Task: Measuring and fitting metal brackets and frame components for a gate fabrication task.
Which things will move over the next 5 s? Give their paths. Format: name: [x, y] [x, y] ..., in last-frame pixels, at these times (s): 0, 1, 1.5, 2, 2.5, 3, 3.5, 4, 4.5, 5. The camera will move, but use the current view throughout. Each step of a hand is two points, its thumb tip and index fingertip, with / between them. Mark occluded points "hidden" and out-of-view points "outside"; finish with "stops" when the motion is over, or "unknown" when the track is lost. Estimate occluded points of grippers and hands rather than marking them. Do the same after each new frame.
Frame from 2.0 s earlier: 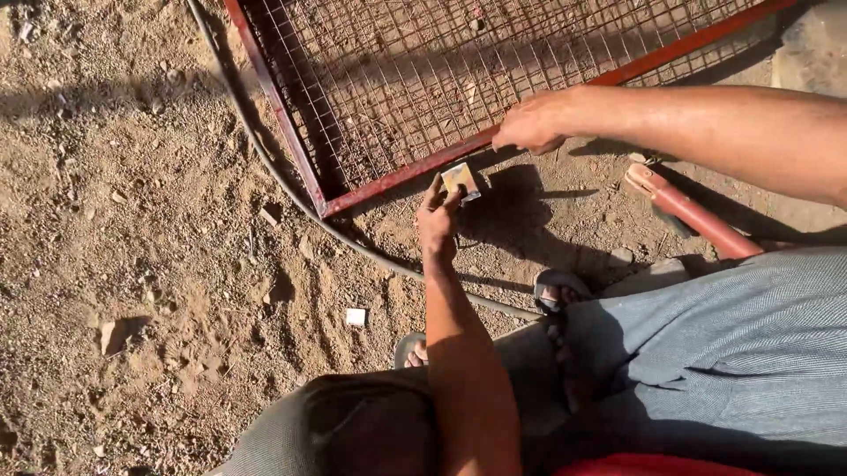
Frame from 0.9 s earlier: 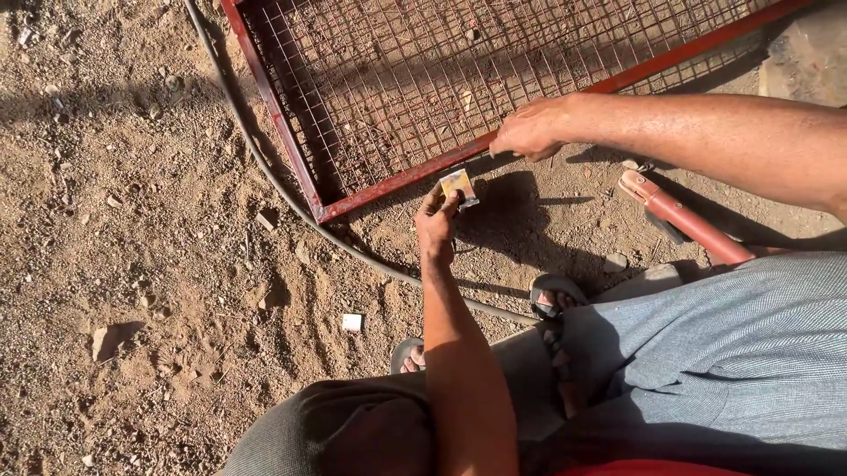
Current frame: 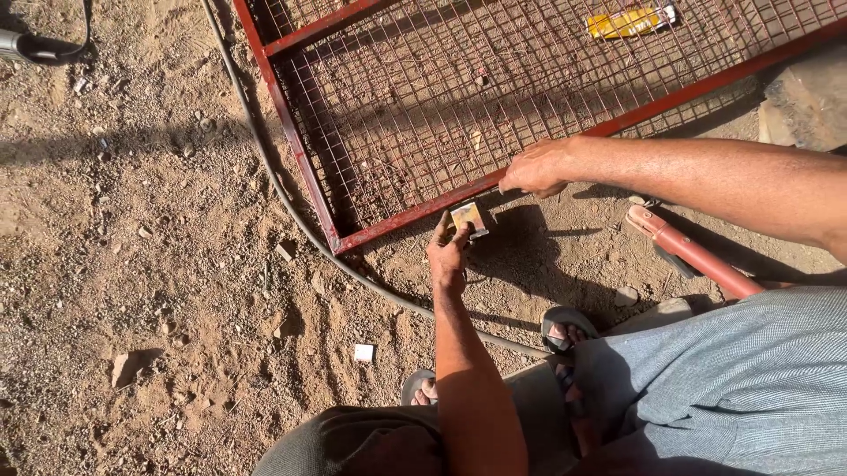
right hand: [539, 187]/[503, 187] [530, 191]/[504, 190] [531, 185]/[508, 187] [520, 192]/[522, 196] [533, 188]/[513, 190] [529, 194]/[523, 195] [522, 195]/[518, 196] [525, 193]/[518, 195] [531, 193]/[504, 193] [522, 195]/[507, 194]

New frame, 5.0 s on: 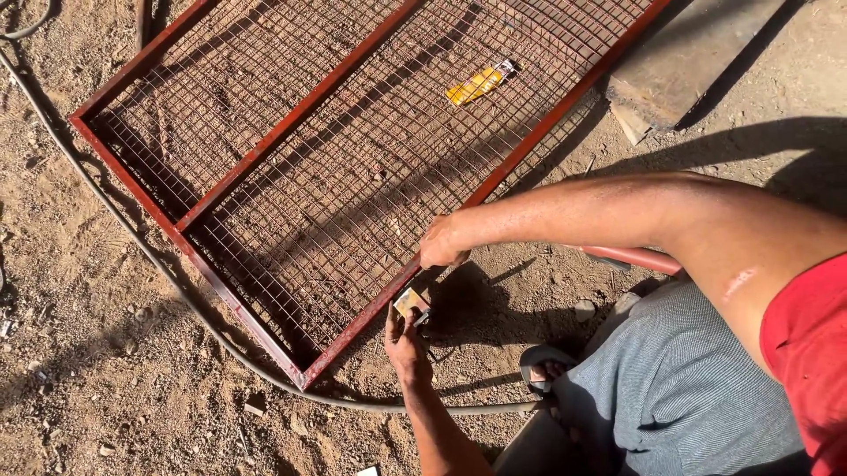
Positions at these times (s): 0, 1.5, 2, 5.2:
left hand: [408, 312]/[391, 302] [406, 316]/[408, 310] [413, 318]/[417, 315] unknown
right hand: [444, 264]/[433, 267] [443, 268]/[450, 267] [475, 216]/[474, 221] unknown

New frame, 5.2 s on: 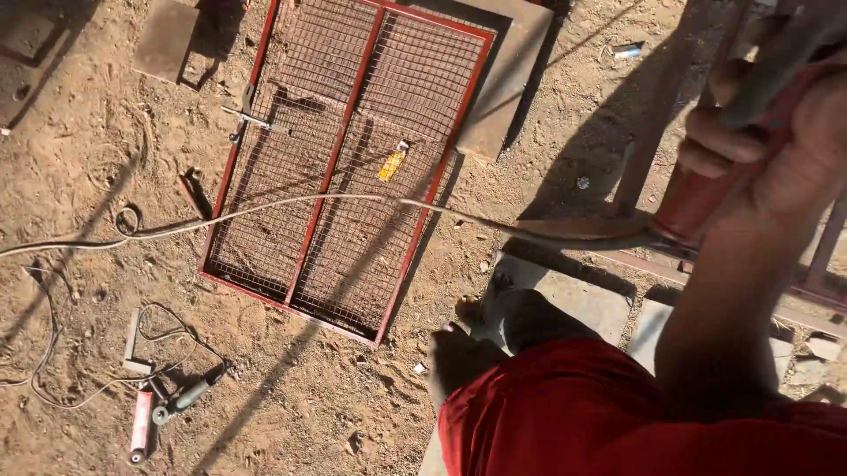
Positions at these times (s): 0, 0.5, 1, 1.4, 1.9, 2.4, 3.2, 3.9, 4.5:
metal bracket with yellowish tab: hidden hidden [381, 308] [391, 243] [472, 257] [498, 172] [544, 130] [584, 77] [586, 101]
red welding electrode holder: [735, 152] outside outside outside outside outside outside outside outside
grey welding cable: [331, 197] [412, 40] outside [344, 5] [363, 52] [345, 66] [377, 68] [435, 3] outside
right hand: outside/[773, 78] outside outside outside outside outside outside outside outside

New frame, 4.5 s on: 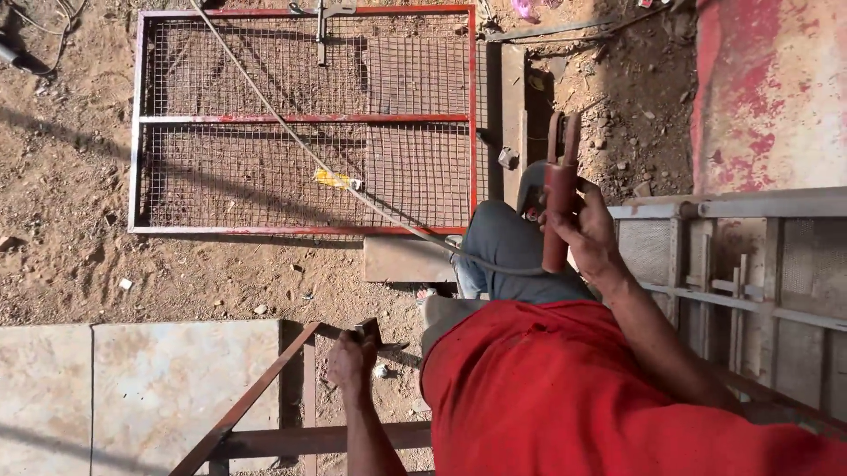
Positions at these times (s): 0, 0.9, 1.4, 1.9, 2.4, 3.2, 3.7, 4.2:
metal bracket with yellowish tab: [371, 335] [391, 283] [416, 243] [427, 187] [459, 171] [458, 160] stops
red welding electrode holder: [560, 196] [583, 92] [545, 133] [549, 160] [547, 180] stops
grey welding cable: [324, 167] [368, 65] [394, 112] [393, 157] [400, 168] [403, 153] stops
green and black tape measure: hidden hidden hidden [414, 199] [445, 181] [447, 173] stops
left hand: [366, 340]/[359, 339] [387, 294]/[377, 290] [413, 249]/[405, 253] [423, 192]/[420, 193] [456, 175]/[454, 175] [457, 168]/[454, 162] [454, 158]/[450, 153] [457, 160]/[453, 157]
right hand: [554, 215]/[567, 176] [573, 113]/[587, 81] [543, 149]/[551, 130] [549, 168]/[555, 158] [547, 176]/[550, 165] [466, 174]/[465, 164] [465, 164]/[465, 150] [472, 171]/[470, 164]

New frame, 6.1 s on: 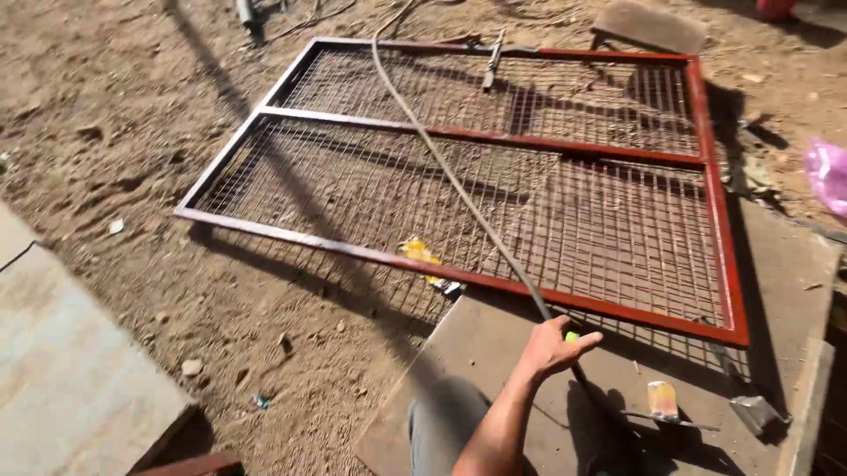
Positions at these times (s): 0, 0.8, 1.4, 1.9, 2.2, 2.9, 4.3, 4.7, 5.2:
metal bracket with yellowish tab: [664, 403] [659, 395] [664, 405] [669, 412] [697, 427] stops
grey welding cable: [510, 258] [533, 295] [460, 291] [462, 273] stops
green and black tape measure: [572, 338] hidden hidden [569, 360] [552, 341] [560, 341] [570, 348] [572, 360] [571, 363]
short dark metal strip: [725, 362] [725, 362] [725, 362] [725, 362] [725, 362] [784, 358] [783, 345] [769, 357] [795, 359]
left hand: [599, 338]/[573, 327] [560, 364]/[562, 328] [517, 434]/[510, 435] [598, 360]/[582, 365] [566, 320]/[561, 331] [577, 323]/[571, 330] [597, 342]/[579, 357] [603, 353]/[586, 365] [600, 353]/[586, 362]
right hand: [808, 42]/[751, 29] [654, 436]/[644, 389] [663, 433]/[656, 410] [672, 431]/[666, 406] [723, 393]/[725, 395] [785, 383]/[801, 370] [797, 341]/[797, 334] [796, 339]/[789, 328] [707, 357]/[701, 350]

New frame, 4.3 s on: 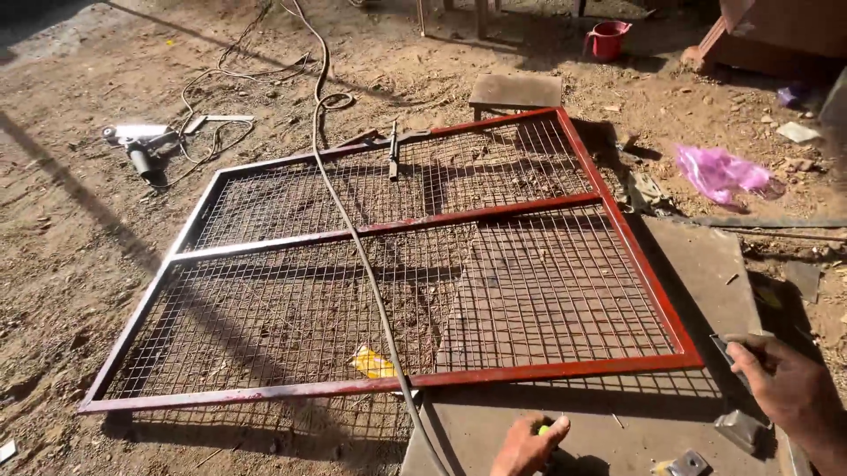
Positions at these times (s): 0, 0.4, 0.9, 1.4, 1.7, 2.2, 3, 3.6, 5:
green and black tape measure: [544, 431] [550, 444] [550, 447] [563, 445] [578, 456] [582, 458] [564, 449] [540, 454] [551, 454]
short dark metal strip: [728, 352] [721, 372] [743, 364] stops
left hand: [566, 417]/[556, 436] [575, 428]/[566, 443] [573, 428]/[566, 437] [589, 442]/[561, 416] [607, 475]/[582, 419] outside/[585, 417] [595, 466]/[568, 416] [547, 465]/[540, 417] [565, 475]/[552, 424]
right hand: [735, 352]/[733, 344] [731, 359]/[721, 348] [667, 400]/[659, 393] [623, 456]/[617, 441] [607, 475]/[590, 447] [599, 459]/[594, 451] [618, 436]/[613, 428] outside/[597, 474] outside

